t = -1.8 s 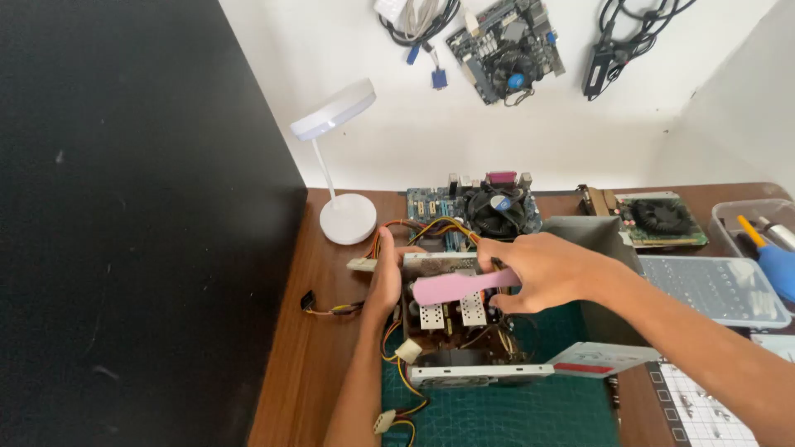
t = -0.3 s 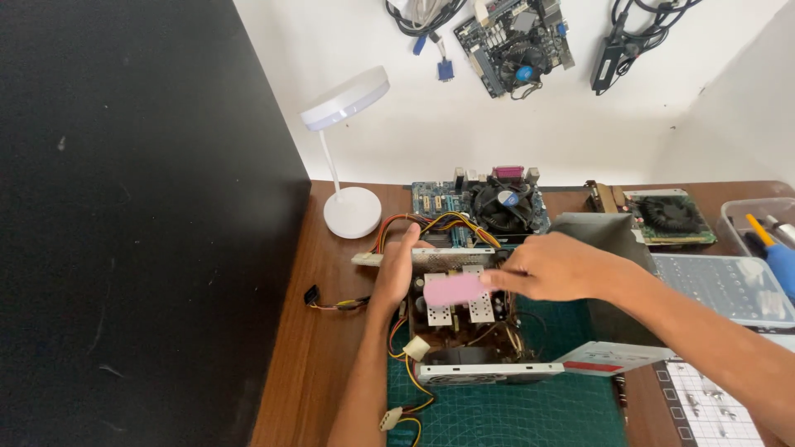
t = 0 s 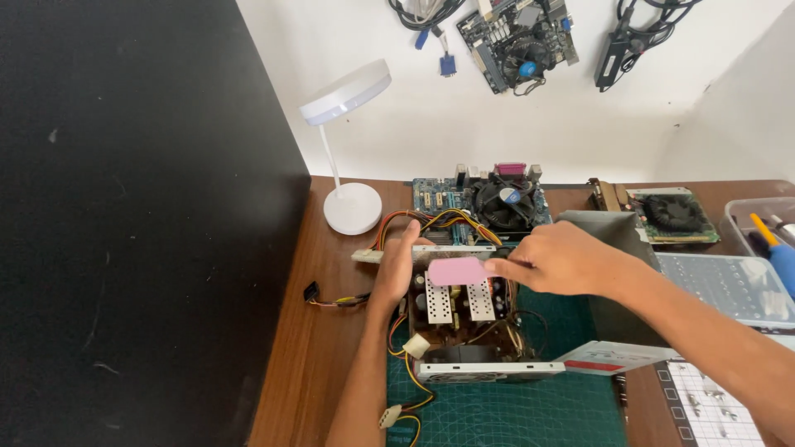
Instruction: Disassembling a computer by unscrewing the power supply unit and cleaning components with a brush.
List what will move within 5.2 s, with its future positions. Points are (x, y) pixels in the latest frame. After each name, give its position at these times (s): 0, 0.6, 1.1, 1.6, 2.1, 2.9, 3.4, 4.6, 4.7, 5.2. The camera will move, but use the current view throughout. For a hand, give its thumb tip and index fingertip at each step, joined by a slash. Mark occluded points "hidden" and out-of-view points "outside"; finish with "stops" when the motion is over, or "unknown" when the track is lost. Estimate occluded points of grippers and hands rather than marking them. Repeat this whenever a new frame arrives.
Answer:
pink cleaning brush: (477, 269) (480, 269) (478, 288) (479, 279) (483, 277) (495, 272) (491, 271) (484, 276) (482, 273) (477, 279)
left hand: (411, 223)/(436, 252) (411, 223)/(438, 252) (432, 243)/(424, 264) (442, 248)/(439, 265) (440, 248)/(435, 264) (440, 248)/(439, 262) (441, 247)/(441, 261) (447, 249)/(437, 257) stops
right hand: (489, 263)/(545, 285) (496, 262)/(550, 280) (495, 294)/(546, 298) (493, 287)/(546, 300) (496, 279)/(546, 304) (504, 274)/(555, 304) (504, 265)/(544, 290) (502, 276)/(536, 298) (497, 283)/(533, 296) (487, 275)/(534, 295)

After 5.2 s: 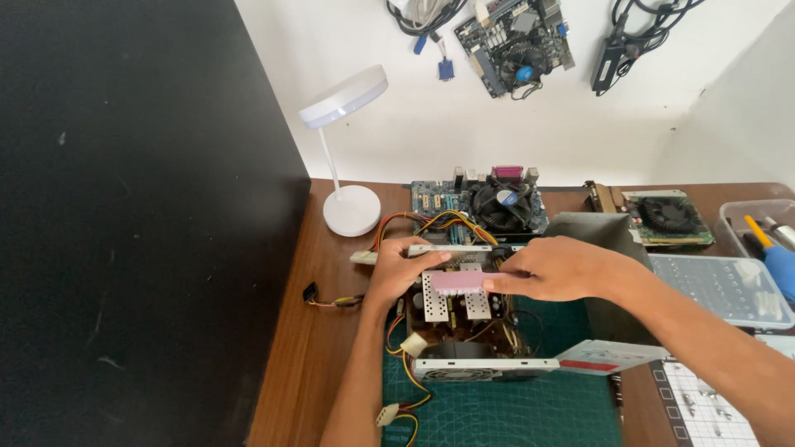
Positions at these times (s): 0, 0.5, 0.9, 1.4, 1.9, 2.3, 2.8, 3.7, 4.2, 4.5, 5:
pink cleaning brush: (476, 281) (475, 282) (467, 279) (470, 306) (470, 290) (472, 297) (500, 297) (469, 286) (463, 290) (465, 290) (469, 284)
left hand: (450, 251)/(440, 257) (452, 255)/(439, 263) (449, 259)/(436, 267) (448, 255)/(436, 263) (450, 254)/(435, 266) (450, 253)/(429, 271) (452, 255)/(427, 273) (451, 255)/(436, 267) stops
right hand: (486, 276)/(533, 297) (493, 288)/(504, 296) (495, 277)/(484, 272) (478, 290)/(504, 291) (489, 286)/(487, 274) (476, 291)/(508, 303) (514, 292)/(549, 323) (471, 283)/(518, 298) (467, 293)/(511, 301) (466, 300)/(514, 303) (471, 290)/(522, 301)

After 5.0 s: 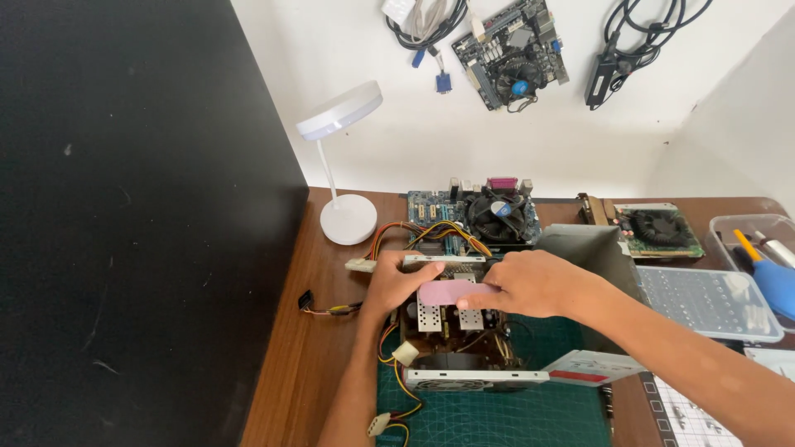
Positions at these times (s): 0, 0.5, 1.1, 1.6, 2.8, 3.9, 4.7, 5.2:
pink cleaning brush: (461, 292) (467, 289) (466, 285) (466, 283) (487, 293) (674, 283) outside outside
left hand: (442, 269)/(430, 280) (434, 252)/(419, 280) (434, 253)/(420, 278) (439, 255)/(418, 281) (441, 256)/(438, 251) (571, 275)/(605, 250) (775, 232)/(787, 229) (753, 265)/(749, 241)
right hand: (462, 297)/(513, 309) (465, 296)/(512, 312) (466, 286)/(514, 309) (469, 285)/(510, 308) (475, 296)/(516, 304) (642, 271)/(628, 277) outside outside

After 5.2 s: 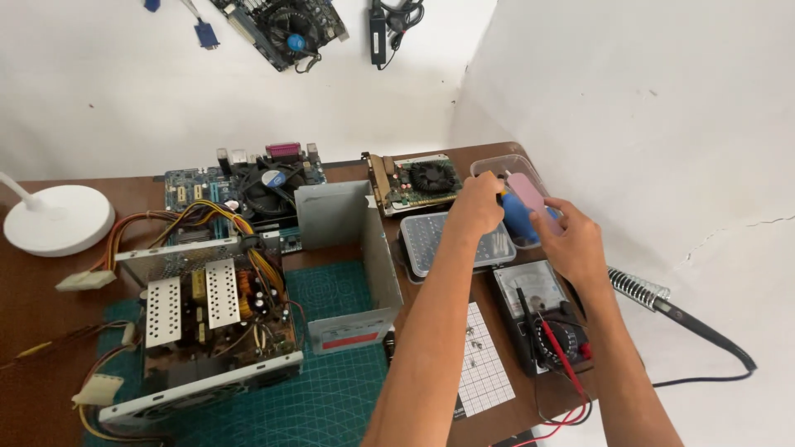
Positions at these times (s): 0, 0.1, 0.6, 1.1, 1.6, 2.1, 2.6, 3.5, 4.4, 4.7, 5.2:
pink cleaning brush: (530, 199) (529, 204) (510, 205) (505, 190) (503, 187) (497, 197) stops
black pen brush with red slider: hidden hidden (483, 181) (483, 181) (483, 181) (490, 197) (501, 191) (394, 202) (294, 208) (275, 200) (281, 168)
blue air blower with orange nozzle: (518, 217) (518, 217) (530, 208) (535, 195) (535, 191) (525, 211) stops
left hand: (497, 202)/(495, 183) (497, 209)/(497, 186) (480, 208)/(485, 190) (478, 211)/(485, 202) (480, 213)/(487, 195) (490, 205)/(487, 216) (490, 180)/(482, 187) (376, 166)/(402, 172) (268, 205)/(286, 186) (237, 192)/(257, 212) (237, 203)/(243, 165)
right hand: (534, 217)/(542, 205) (526, 221)/(536, 209) (516, 225)/(528, 230) (507, 210)/(518, 212) (499, 215)/(509, 216) (497, 221)/(508, 209) (503, 191)/(516, 200) (394, 194)/(369, 179) (297, 141)/(279, 208) (271, 127)/(272, 192) (283, 176)/(276, 162)

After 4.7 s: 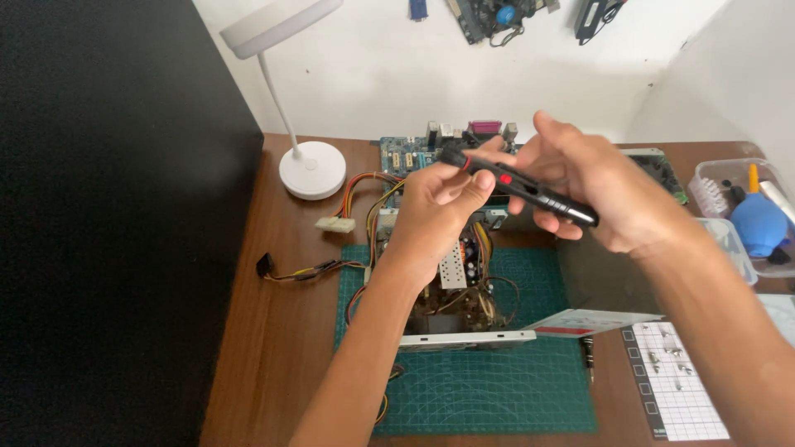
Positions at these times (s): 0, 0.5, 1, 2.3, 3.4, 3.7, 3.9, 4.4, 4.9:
black pen brush with red slider: (519, 185) (550, 157) (490, 231) (460, 240) (461, 227) (468, 225) (463, 252) (455, 239) (458, 236)
left hand: (495, 174)/(497, 194) (507, 185)/(508, 150) (428, 193)/(432, 197) (419, 201)/(402, 238) (418, 198)/(389, 241) (420, 202)/(387, 243) (418, 200)/(387, 240) (417, 205)/(394, 241) (417, 200)/(392, 244)
right hand: (534, 115)/(510, 177) (548, 164)/(536, 149) (496, 239)/(480, 225) (465, 255)/(447, 235) (471, 236)/(457, 225) (473, 228)/(473, 227) (470, 235)/(488, 247) (457, 253)/(493, 234) (457, 245)/(479, 240)

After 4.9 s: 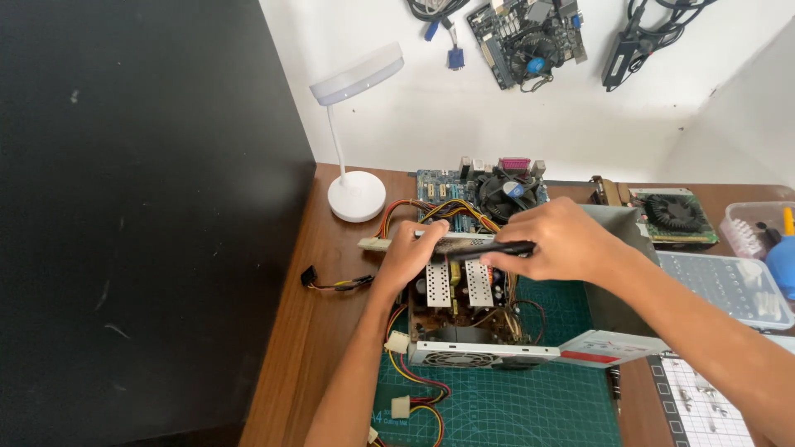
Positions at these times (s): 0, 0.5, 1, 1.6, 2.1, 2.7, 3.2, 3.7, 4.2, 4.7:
black pen brush with red slider: (486, 251) (487, 261) (494, 251) (492, 252) (486, 238) (487, 275) (476, 284) (482, 259) (486, 273) (479, 261)
right hand: (484, 260)/(506, 257) (482, 264)/(498, 259) (484, 250)/(501, 250) (485, 262)/(486, 244) (483, 252)/(468, 236) (490, 285)/(474, 272) (468, 283)/(460, 276) (474, 269)/(467, 255) (476, 275)/(472, 270) (471, 257)/(477, 257)

